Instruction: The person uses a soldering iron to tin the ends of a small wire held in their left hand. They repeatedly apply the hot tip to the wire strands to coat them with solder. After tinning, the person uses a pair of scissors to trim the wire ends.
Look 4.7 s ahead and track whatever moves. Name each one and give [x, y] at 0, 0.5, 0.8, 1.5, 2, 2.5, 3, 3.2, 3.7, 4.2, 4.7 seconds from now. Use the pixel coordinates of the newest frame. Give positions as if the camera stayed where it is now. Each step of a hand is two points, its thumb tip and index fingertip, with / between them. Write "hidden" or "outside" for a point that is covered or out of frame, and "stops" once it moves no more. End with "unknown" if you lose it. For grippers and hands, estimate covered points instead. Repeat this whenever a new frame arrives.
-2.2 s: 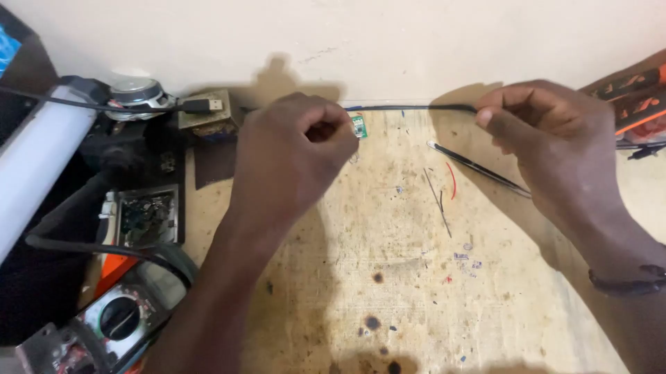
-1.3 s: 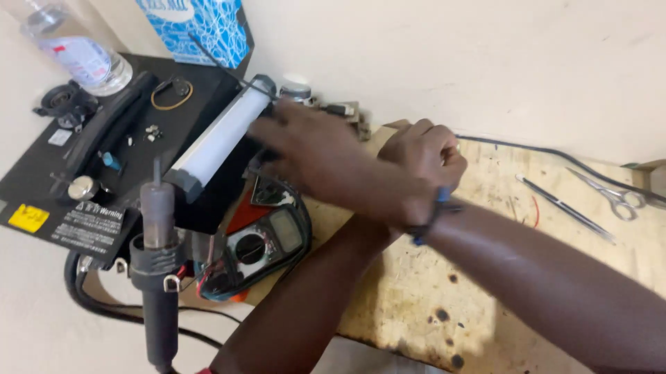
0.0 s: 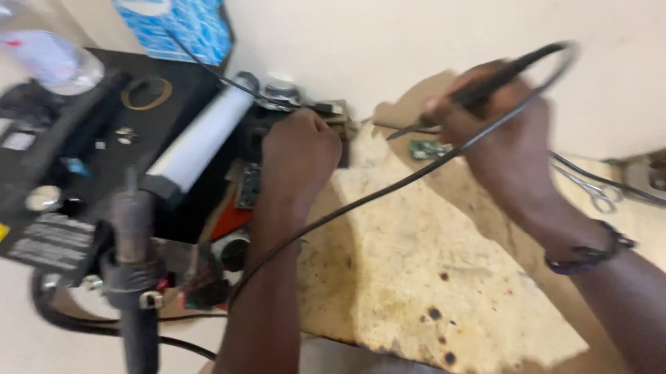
black soldering iron: [473, 93] [615, 152] [591, 169] [579, 170] [569, 178] [562, 178] [559, 181] [557, 184] [549, 195] [546, 205] [547, 207]
small thin wire: hidden [427, 182] [441, 183] stops
left hand: [319, 144]/[330, 147] [448, 181]/[435, 190] [436, 177]/[432, 182] [432, 168]/[443, 173] [406, 177]/[430, 173] [411, 176]/[435, 170] stops
right hand: [426, 102]/[443, 103] [577, 127]/[570, 167] [560, 148]/[562, 174] [554, 149]/[558, 167] [541, 157]/[553, 170] [535, 161]/[541, 167] [532, 162]/[548, 168] [530, 164]/[543, 168] [517, 177]/[538, 176] [505, 185]/[530, 185] [506, 185]/[531, 183]

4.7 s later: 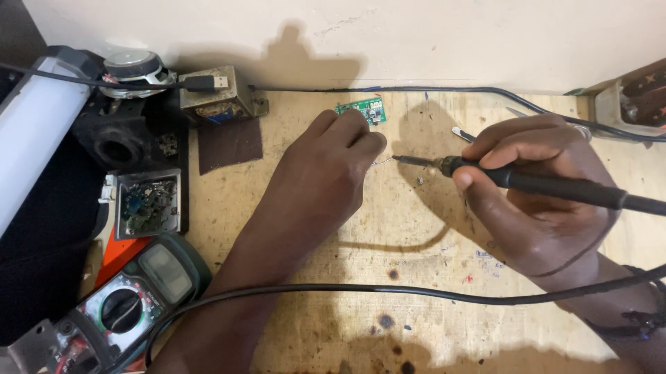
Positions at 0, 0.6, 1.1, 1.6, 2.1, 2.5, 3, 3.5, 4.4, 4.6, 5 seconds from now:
black soldering iron: [512, 179] [520, 176] [526, 172] [537, 173] [537, 178] [531, 193] [516, 217] [509, 225] [501, 232] [504, 234] [500, 230]
left hand: [349, 158]/[375, 143] [362, 165]/[360, 183] [391, 168]/[373, 174] [382, 157]/[378, 165] [383, 144]/[376, 164] [380, 147]/[373, 164] stops
right hand: [456, 168]/[488, 161] [466, 162]/[501, 156] [476, 158]/[507, 153] [492, 158]/[537, 151] [500, 164]/[533, 163] [480, 186]/[518, 179] [466, 215]/[487, 220] [461, 224]/[481, 226] [463, 225]/[472, 223] [464, 229]/[480, 227] [459, 216]/[479, 210]

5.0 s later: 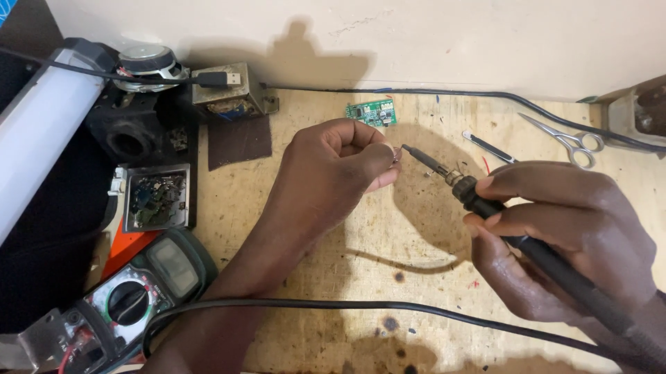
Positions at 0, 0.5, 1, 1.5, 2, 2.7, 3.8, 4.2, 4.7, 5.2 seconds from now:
black soldering iron: [520, 239] [521, 239] [523, 224] [538, 230] [535, 225] [536, 227] [536, 227] [534, 226] [545, 213] [520, 142]
left hand: [393, 150]/[390, 164] [394, 152]/[388, 167] [394, 152]/[389, 167] [394, 157]/[388, 171] [394, 162]/[386, 177] [392, 162]/[386, 178] [396, 163]/[379, 177] [395, 166]/[382, 177] [395, 165]/[382, 178] [381, 151]/[364, 173]
right hand: [478, 223]/[499, 217] [475, 231]/[487, 234] [475, 214]/[486, 216] [485, 222]/[503, 222] [481, 218]/[500, 219] [483, 217]/[498, 223] [483, 217]/[507, 219] [483, 218]/[499, 224] [491, 207]/[512, 207] [561, 136]/[535, 138]

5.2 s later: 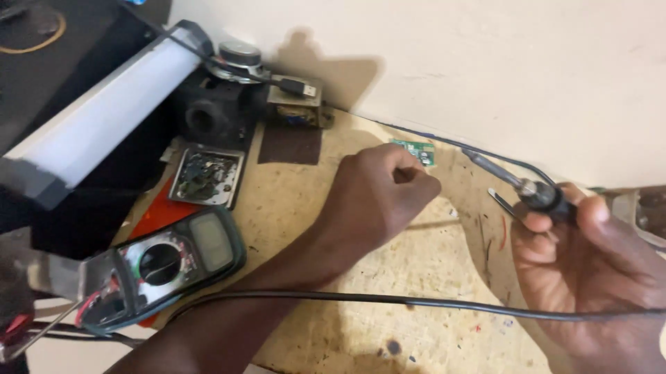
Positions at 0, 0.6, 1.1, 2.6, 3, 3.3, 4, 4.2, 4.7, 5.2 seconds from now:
black soldering iron: [557, 205] [652, 242] [394, 110] [593, 125] outside [648, 201] [615, 198] [615, 199] [607, 198] [603, 197]
left hand: [432, 184]/[413, 199] [423, 187]/[412, 197] [271, 147]/[280, 145] [288, 139]/[299, 147] [416, 187]/[402, 180] [459, 179]/[435, 190] [456, 188]/[437, 193] [455, 188]/[436, 194] [454, 189]/[438, 195] [451, 192]/[436, 196]
right hand: [593, 208]/[569, 204] outside [352, 117]/[373, 121] [534, 120]/[609, 100] [637, 182]/[650, 206] [616, 191]/[643, 219] [590, 188]/[619, 212] [590, 190]/[622, 208] [584, 190]/[618, 198] [582, 188]/[609, 204]

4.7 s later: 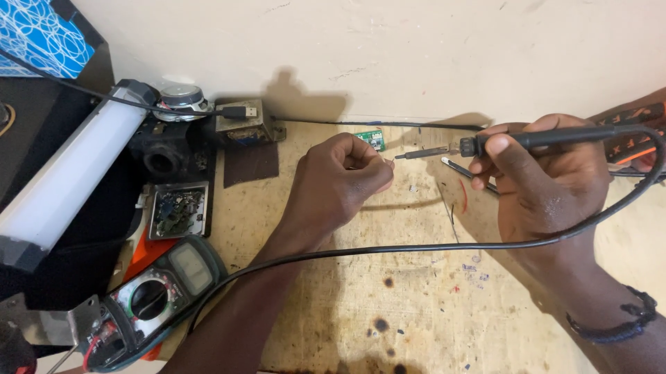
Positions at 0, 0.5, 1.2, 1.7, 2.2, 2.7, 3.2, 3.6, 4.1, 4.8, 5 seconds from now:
black soldering iron: [516, 141] [513, 142] [516, 143] [514, 145] [515, 144] [523, 154] [522, 172] [515, 177] [514, 180] [528, 166] [526, 150]
left hand: [388, 167]/[375, 176] [388, 171]/[374, 178] [389, 171]/[372, 178] [387, 172]/[371, 178] [387, 172]/[371, 181] [388, 171]/[375, 177] [387, 171]/[375, 177] [384, 170]/[379, 176] [384, 170]/[376, 178] [383, 173]/[373, 184] [375, 170]/[358, 180]
right hand: [496, 139]/[526, 139] [493, 139]/[520, 147] [496, 141]/[525, 145] [495, 142]/[524, 145] [495, 142]/[524, 147] [497, 155]/[553, 137] [484, 172]/[548, 161] [476, 177]/[540, 167] [470, 179]/[536, 168] [485, 162]/[556, 156] [479, 142]/[505, 146]

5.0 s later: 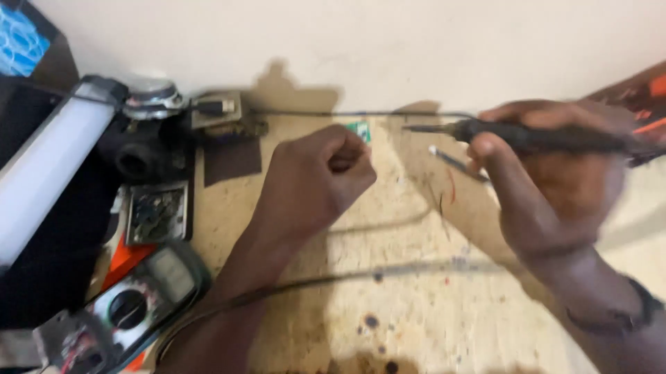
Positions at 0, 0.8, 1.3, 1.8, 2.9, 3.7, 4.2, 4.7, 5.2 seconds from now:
black soldering iron: [526, 137] [512, 136] [508, 139] [514, 145] [522, 151] [520, 152] [530, 133] [292, 116] [511, 176]
left hand: [369, 161]/[352, 172] [373, 159]/[374, 163] [375, 159]/[376, 166] [376, 156]/[375, 171] [377, 157]/[378, 172] [377, 161]/[373, 176] [364, 158]/[364, 165] [189, 84]/[206, 82] [376, 173]/[374, 189]
right hand: [476, 129]/[504, 133] [490, 136]/[520, 137] [484, 139]/[518, 135] [489, 145]/[543, 128] [492, 149]/[546, 137] [492, 149]/[543, 140] [511, 129]/[551, 124] [265, 128]/[281, 113] [489, 188]/[493, 175]

